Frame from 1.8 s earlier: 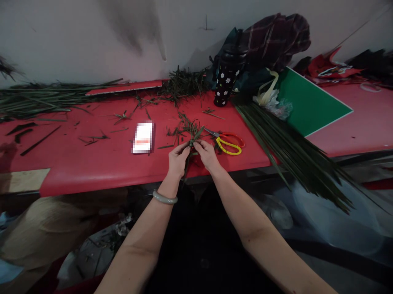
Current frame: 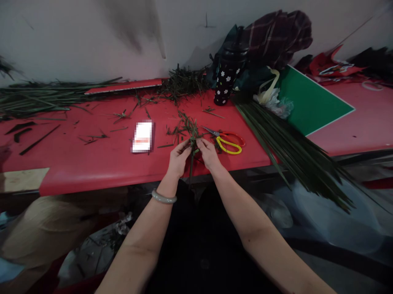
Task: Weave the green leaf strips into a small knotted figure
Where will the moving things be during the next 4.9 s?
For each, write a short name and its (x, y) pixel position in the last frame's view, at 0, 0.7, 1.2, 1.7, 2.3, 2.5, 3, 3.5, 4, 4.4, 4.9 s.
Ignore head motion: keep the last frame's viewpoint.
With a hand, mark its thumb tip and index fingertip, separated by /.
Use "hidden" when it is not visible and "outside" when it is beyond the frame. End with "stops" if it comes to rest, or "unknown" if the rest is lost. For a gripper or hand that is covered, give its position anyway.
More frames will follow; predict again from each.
left hand: (192, 148)/(191, 140) (193, 148)/(190, 141) (192, 146)/(193, 147) (191, 145)/(189, 143) (196, 148)/(196, 147) (197, 147)/(196, 147) (197, 147)/(198, 146) (188, 143)/(187, 143) (191, 146)/(188, 144) (189, 144)/(187, 142) (189, 145)/(186, 141)
right hand: (196, 140)/(193, 143) (195, 140)/(193, 143) (194, 141)/(192, 146) (194, 143)/(193, 143) (197, 142)/(197, 141) (198, 142)/(197, 143) (204, 140)/(203, 144) (199, 141)/(195, 146) stops

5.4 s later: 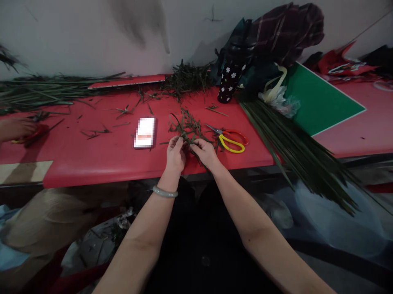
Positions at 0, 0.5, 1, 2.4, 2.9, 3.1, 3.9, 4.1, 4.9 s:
green woven leaf-strip figure: (187, 141) (188, 140) (189, 141) (191, 140) (190, 140) (195, 137) (194, 140) (196, 141) (200, 142)
left hand: (182, 139)/(180, 139) (186, 140)/(186, 140) (194, 144)/(193, 141) (193, 144)/(192, 136) (191, 143)/(193, 139) (193, 144)/(194, 139) (193, 146)/(197, 141) (195, 145)/(198, 140) (198, 147)/(198, 142)
right hand: (190, 146)/(190, 148) (194, 142)/(192, 145) (199, 139)/(199, 143) (195, 143)/(194, 144) (194, 146)/(193, 140) (197, 142)/(196, 142) (194, 144)/(191, 140) (198, 141)/(195, 141) (203, 139)/(203, 139)

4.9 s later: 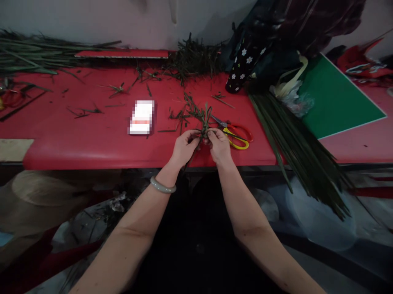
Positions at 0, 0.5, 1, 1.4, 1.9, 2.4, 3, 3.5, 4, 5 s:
green woven leaf-strip figure: (204, 134) (201, 132) (197, 131) (192, 130) (196, 132) (200, 132) (201, 132) stops
left hand: (200, 139)/(201, 134) (201, 138)/(202, 135) (195, 133)/(196, 135) (189, 131)/(189, 131) (196, 135)/(195, 133) (199, 138)/(199, 135) (200, 137)/(201, 137) (201, 139)/(200, 136) (199, 138)/(199, 138) (201, 141)/(203, 139)
right hand: (208, 131)/(207, 132) (204, 133)/(203, 131) (206, 132)/(204, 131) (196, 140)/(196, 137) (200, 135)/(200, 133) (203, 136)/(203, 136) (204, 135)/(202, 133) (204, 133)/(201, 134) (202, 136)/(200, 134) (204, 137)/(204, 134)

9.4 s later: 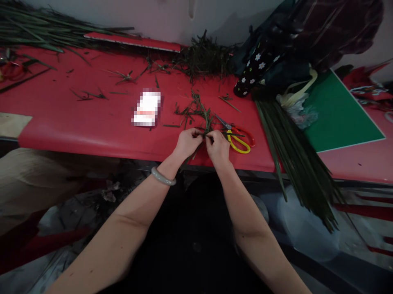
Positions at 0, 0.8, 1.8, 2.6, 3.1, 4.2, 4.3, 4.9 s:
green woven leaf-strip figure: (205, 133) (206, 131) (200, 131) (200, 129) (198, 131) (200, 132) (200, 131) (197, 128)
left hand: (201, 137)/(204, 136) (204, 135)/(208, 131) (193, 131)/(196, 132) (200, 136)/(203, 129) (197, 133)/(195, 126) (197, 132)/(198, 131) (197, 131)/(197, 131) (198, 134)/(195, 126)

